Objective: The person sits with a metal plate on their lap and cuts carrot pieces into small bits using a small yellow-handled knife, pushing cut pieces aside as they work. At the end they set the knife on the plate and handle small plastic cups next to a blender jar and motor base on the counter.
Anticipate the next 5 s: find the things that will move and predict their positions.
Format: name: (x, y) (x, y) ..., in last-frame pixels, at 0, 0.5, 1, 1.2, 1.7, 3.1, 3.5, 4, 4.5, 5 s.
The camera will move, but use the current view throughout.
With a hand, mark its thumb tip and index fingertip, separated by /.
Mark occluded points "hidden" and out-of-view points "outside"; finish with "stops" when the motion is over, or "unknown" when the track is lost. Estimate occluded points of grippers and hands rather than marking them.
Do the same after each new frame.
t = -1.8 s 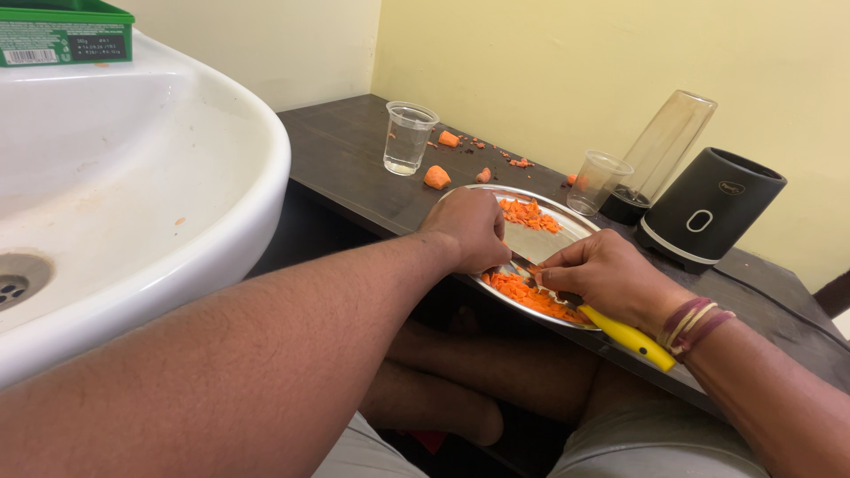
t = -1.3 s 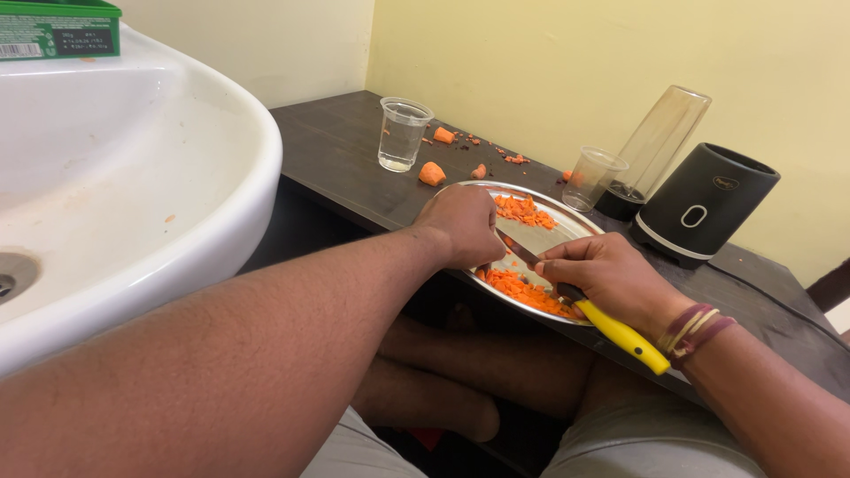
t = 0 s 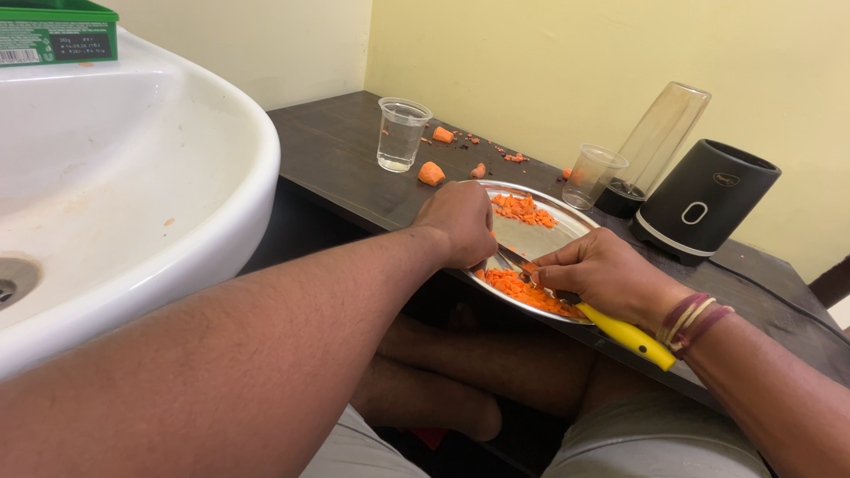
left hand: (479, 248)/(481, 253) (474, 246)/(489, 241) (479, 241)/(490, 237) (478, 243)/(489, 239) (501, 252)/(487, 246) (493, 248)/(491, 241) (493, 247)/(492, 239) (494, 249)/(493, 242) (477, 251)/(494, 239) (481, 247)/(496, 238)
right hand: (536, 279)/(528, 280) (543, 267)/(532, 276) (539, 263)/(529, 272) (540, 265)/(531, 272) (536, 272)/(528, 279) (540, 260)/(530, 266) (538, 264)/(528, 268) (538, 278)/(530, 279) (541, 264)/(532, 268) (539, 266)/(530, 274)

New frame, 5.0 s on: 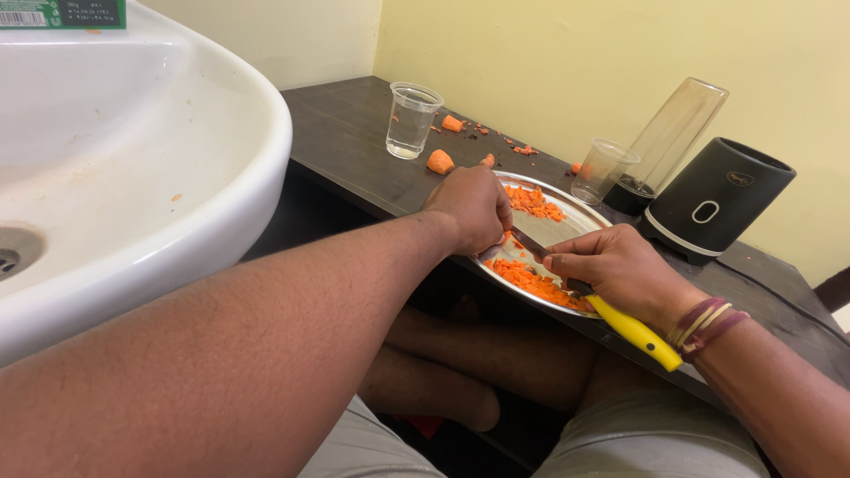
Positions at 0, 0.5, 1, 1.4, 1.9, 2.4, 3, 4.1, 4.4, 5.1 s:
right hand: (548, 261)/(539, 268) (545, 268)/(543, 275) (549, 262)/(541, 265) (548, 264)/(532, 241) (546, 265)/(529, 250) (545, 263)/(534, 255) (548, 261)/(531, 243) (550, 267)/(532, 253) (548, 260)/(532, 243) (550, 260)/(532, 245)

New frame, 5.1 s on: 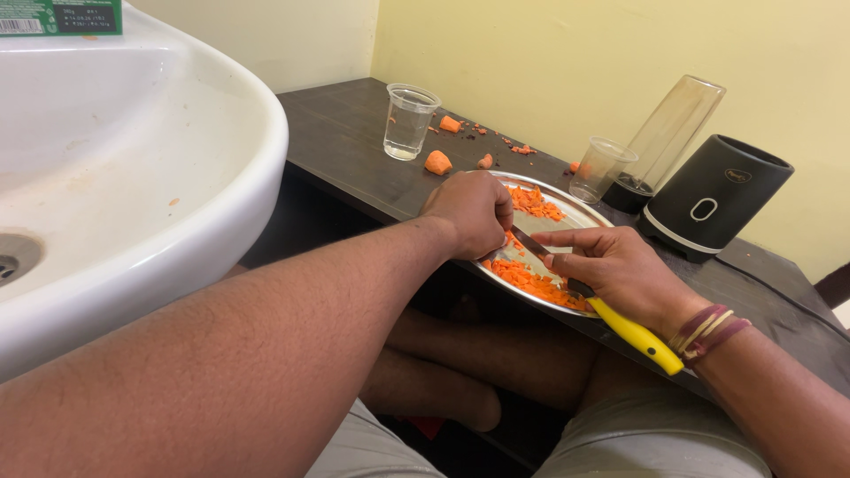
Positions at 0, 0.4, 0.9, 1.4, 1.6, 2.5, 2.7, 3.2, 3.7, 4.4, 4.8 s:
yellow-handled knife: (595, 301) (595, 303) (596, 304) (596, 303) (595, 301) (593, 301) (593, 300) (595, 302) (595, 304) (605, 300) (628, 300)
carrot piece: (509, 238) (509, 238) (512, 238) (511, 236) (508, 232) (510, 234) (510, 233) (511, 236) (507, 232) (483, 206) (470, 191)
left hand: (495, 245)/(500, 234) (490, 246)/(498, 239) (499, 246)/(498, 236) (494, 240)/(501, 234) (487, 244)/(495, 237) (485, 246)/(497, 240) (489, 243)/(499, 238) (501, 242)/(495, 234) (488, 233)/(492, 234) (500, 210)/(503, 198) (566, 282)/(543, 247)
right hand: (550, 260)/(532, 246) (546, 266)/(530, 256) (547, 269)/(533, 261) (547, 267)/(533, 258) (548, 266)/(533, 252) (548, 264)/(528, 253) (542, 262)/(526, 253) (546, 268)/(527, 254) (547, 268)/(529, 256) (544, 263)/(543, 253) (561, 269)/(554, 242)

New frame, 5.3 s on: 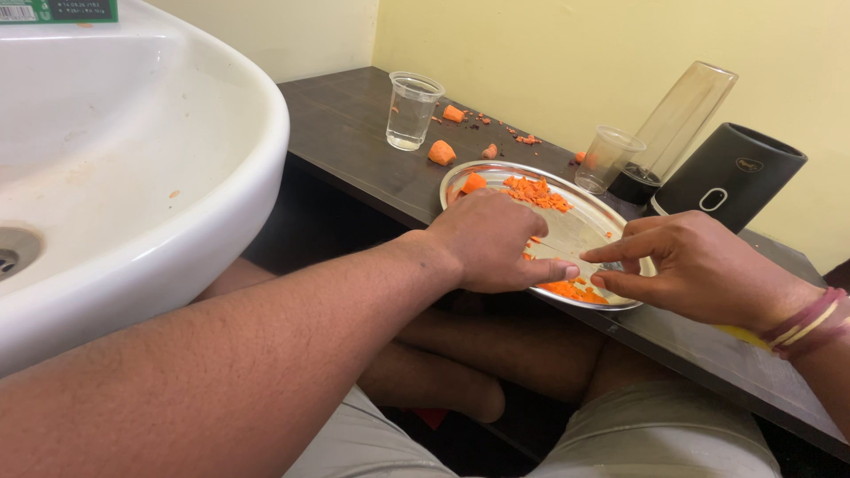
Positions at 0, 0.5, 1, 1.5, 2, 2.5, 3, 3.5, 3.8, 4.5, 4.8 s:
yellow-handled knife: (644, 285) (633, 278) (605, 285) (617, 274) (614, 277) (621, 269) (628, 288) (606, 280) stops
carrot piece: (474, 183) (495, 203) (494, 208) (494, 209) (495, 210) (500, 217) (504, 224) (507, 231) (506, 227) hidden hidden
left hand: (567, 275)/(526, 246) (483, 214)/(495, 200) (481, 213)/(494, 209) (479, 212)/(495, 211) (481, 214)/(496, 203) (480, 221)/(508, 209) (483, 216)/(498, 219) (504, 234)/(512, 225) (500, 234)/(498, 231) (525, 224)/(506, 212) (521, 219)/(502, 214)
right hand: (594, 283)/(582, 260) (603, 266)/(585, 244) (579, 266)/(557, 244) (597, 269)/(566, 245) (600, 279)/(577, 262) (601, 262)/(585, 249) (594, 246)/(581, 246) (575, 248)/(558, 238) (573, 250)/(556, 238) (570, 248)/(550, 241) (567, 248)/(549, 241)

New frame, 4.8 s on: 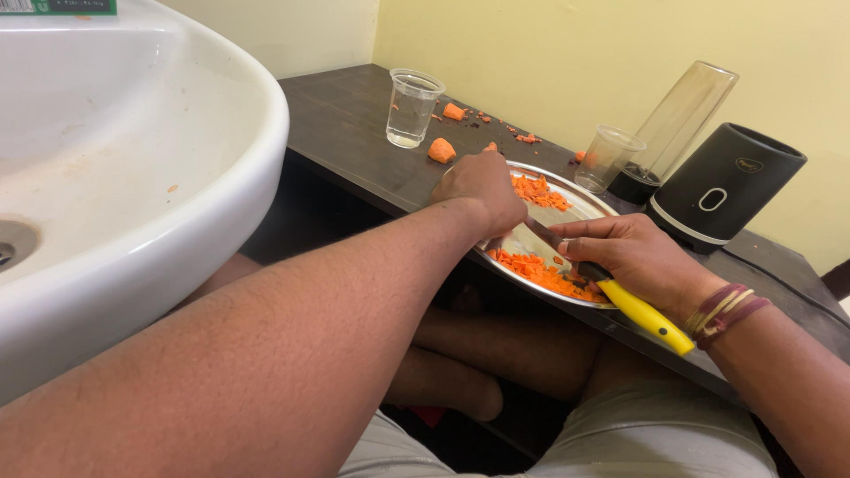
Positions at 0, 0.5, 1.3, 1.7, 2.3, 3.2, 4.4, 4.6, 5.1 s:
left hand: (517, 217)/(499, 212) (485, 238)/(493, 233) (503, 238)/(505, 228) (508, 239)/(508, 230) (495, 223)/(506, 225) (497, 229)/(506, 231) stops

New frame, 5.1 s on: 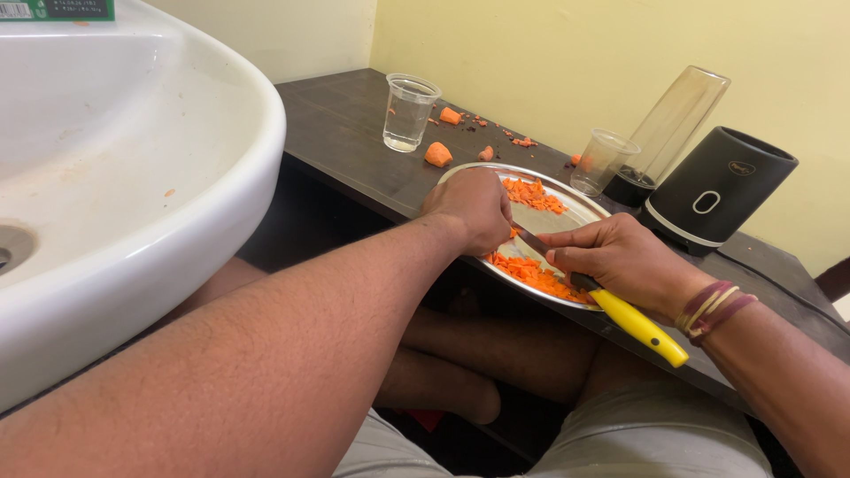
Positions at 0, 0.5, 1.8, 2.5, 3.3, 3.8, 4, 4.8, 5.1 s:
yellow-handled knife: (596, 293) (602, 298) (597, 294) (597, 296) (603, 298) (602, 301) (602, 300) (610, 296) (614, 297)
right hand: (548, 254)/(534, 250) (555, 265)/(540, 258) (552, 257)/(532, 247) (548, 262)/(528, 251) (556, 264)/(538, 256) (552, 267)/(532, 260) (554, 266)/(534, 258) (561, 265)/(537, 256) (562, 267)/(538, 256)

